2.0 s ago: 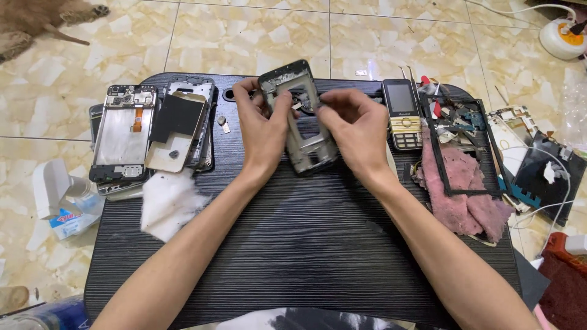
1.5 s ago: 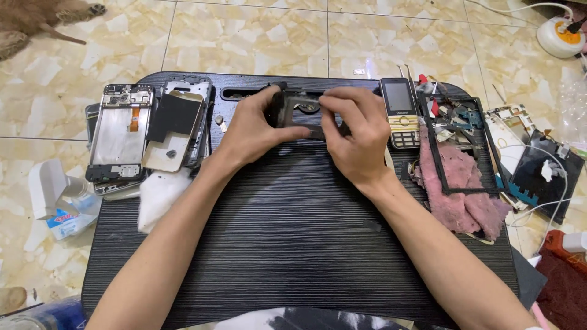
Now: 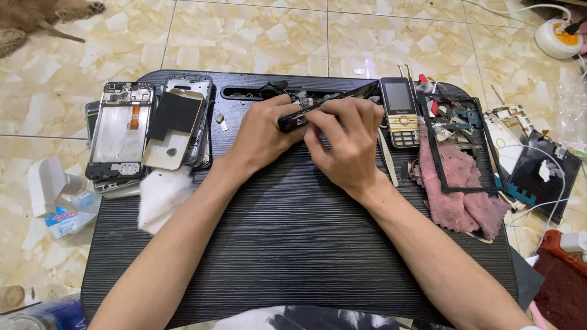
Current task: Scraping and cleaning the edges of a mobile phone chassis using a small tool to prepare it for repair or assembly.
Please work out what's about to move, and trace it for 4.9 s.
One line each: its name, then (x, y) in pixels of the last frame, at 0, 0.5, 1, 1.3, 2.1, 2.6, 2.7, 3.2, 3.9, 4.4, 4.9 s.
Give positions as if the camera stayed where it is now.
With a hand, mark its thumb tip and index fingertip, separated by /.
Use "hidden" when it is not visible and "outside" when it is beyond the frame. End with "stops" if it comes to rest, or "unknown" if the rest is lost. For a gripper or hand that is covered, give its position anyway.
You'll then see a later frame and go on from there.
right hand: (312, 116)/(306, 115) (320, 109)/(313, 111) (314, 115)/(310, 115) (314, 115)/(309, 116) (305, 117)/(301, 120) (301, 120)/(299, 123) (300, 120)/(298, 124) (311, 118)/(306, 118) (300, 121)/(299, 125) (304, 119)/(302, 122) (302, 123)/(299, 126)

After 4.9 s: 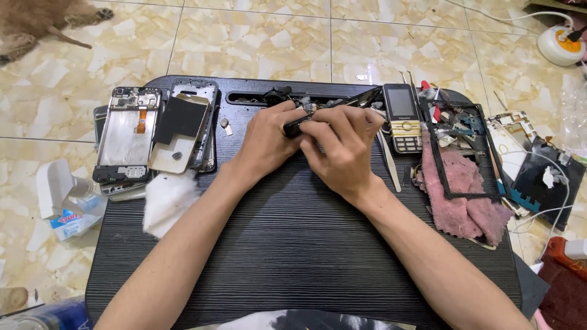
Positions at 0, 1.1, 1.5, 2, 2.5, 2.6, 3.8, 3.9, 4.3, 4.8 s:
black phone chassis frame: (332, 111) (332, 109) (328, 107) (317, 88) (324, 103) (323, 103) (323, 110) stops
left hand: (311, 134)/(299, 133) (315, 136)/(303, 131) (314, 131)/(310, 127) (308, 116)/(305, 110) (308, 125)/(307, 117) (309, 126)/(307, 118) (310, 134)/(308, 128) stops
right hand: (304, 123)/(302, 127) (318, 118)/(307, 126) (346, 112)/(333, 115) (324, 144)/(317, 133) (311, 137)/(306, 136) (315, 130)/(306, 130) (346, 99)/(335, 102) stops

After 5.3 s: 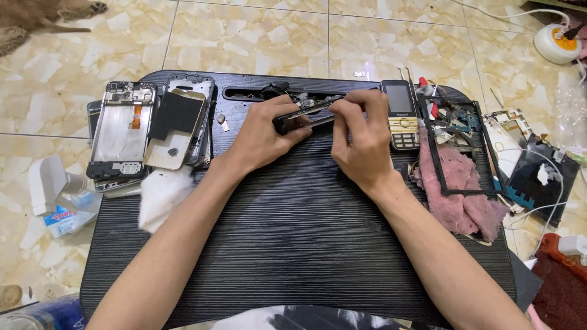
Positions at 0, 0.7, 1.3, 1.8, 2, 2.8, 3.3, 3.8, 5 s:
right hand: (338, 104)/(327, 108) (323, 111)/(312, 114) (318, 112)/(308, 115) (314, 114)/(307, 118) (320, 113)/(312, 119) (325, 112)/(315, 112) (318, 117)/(311, 117) (324, 116)/(315, 116) (333, 116)/(325, 115)

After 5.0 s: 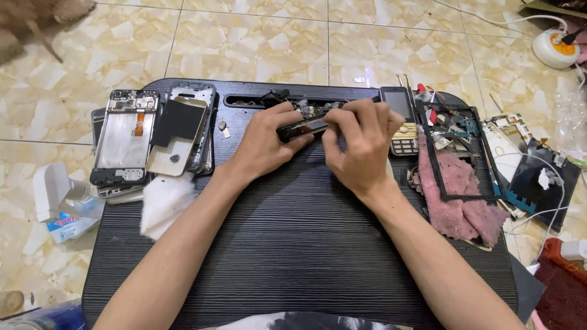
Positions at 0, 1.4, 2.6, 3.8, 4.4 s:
right hand: (333, 119)/(325, 118) (327, 120)/(323, 115) (328, 119)/(326, 120) (327, 121)/(322, 124) (320, 127)/(316, 122)

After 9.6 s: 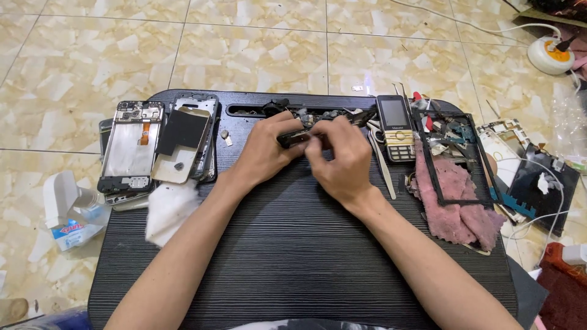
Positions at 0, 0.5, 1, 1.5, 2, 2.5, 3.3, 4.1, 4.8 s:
right hand: (313, 133)/(310, 132) (323, 128)/(320, 127) (314, 132)/(310, 131) (318, 130)/(315, 128) (325, 126)/(320, 125) (322, 127)/(319, 125) (321, 126)/(317, 124) (318, 130)/(315, 128) (322, 125)/(320, 122)

